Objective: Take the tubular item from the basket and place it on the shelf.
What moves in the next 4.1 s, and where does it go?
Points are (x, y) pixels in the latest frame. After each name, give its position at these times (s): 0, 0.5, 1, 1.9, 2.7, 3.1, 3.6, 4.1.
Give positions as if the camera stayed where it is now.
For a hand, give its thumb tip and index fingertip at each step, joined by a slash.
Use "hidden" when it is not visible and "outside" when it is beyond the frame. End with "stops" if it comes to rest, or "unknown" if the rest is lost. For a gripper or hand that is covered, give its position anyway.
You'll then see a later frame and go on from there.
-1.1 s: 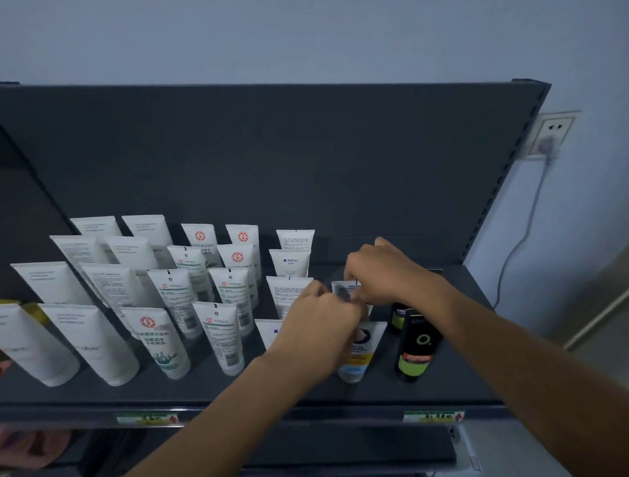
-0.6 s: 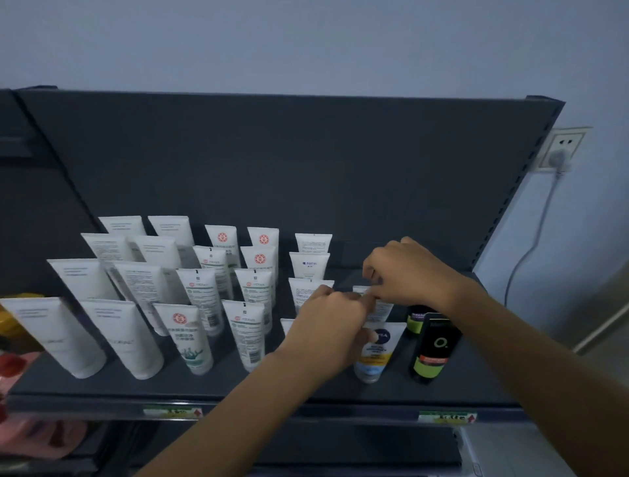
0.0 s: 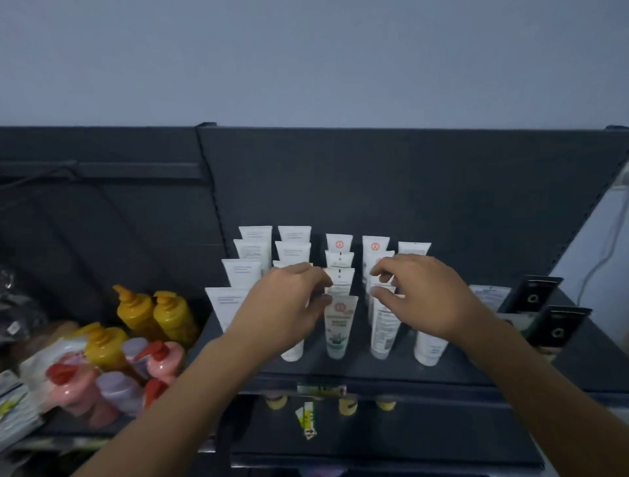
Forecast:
left hand: (329, 293)/(330, 282) (238, 314)/(240, 280) (232, 309)/(242, 287) (353, 310)/(350, 292) (397, 246)/(386, 250) (388, 286)/(386, 271) (393, 286)/(389, 271) (466, 322)/(448, 302)
right hand: (371, 285)/(371, 274) (263, 312)/(281, 278) (286, 311)/(287, 292) (383, 321)/(388, 297) (418, 263)/(422, 259) (430, 300)/(430, 284) (439, 287)/(432, 270) (506, 337)/(515, 319)

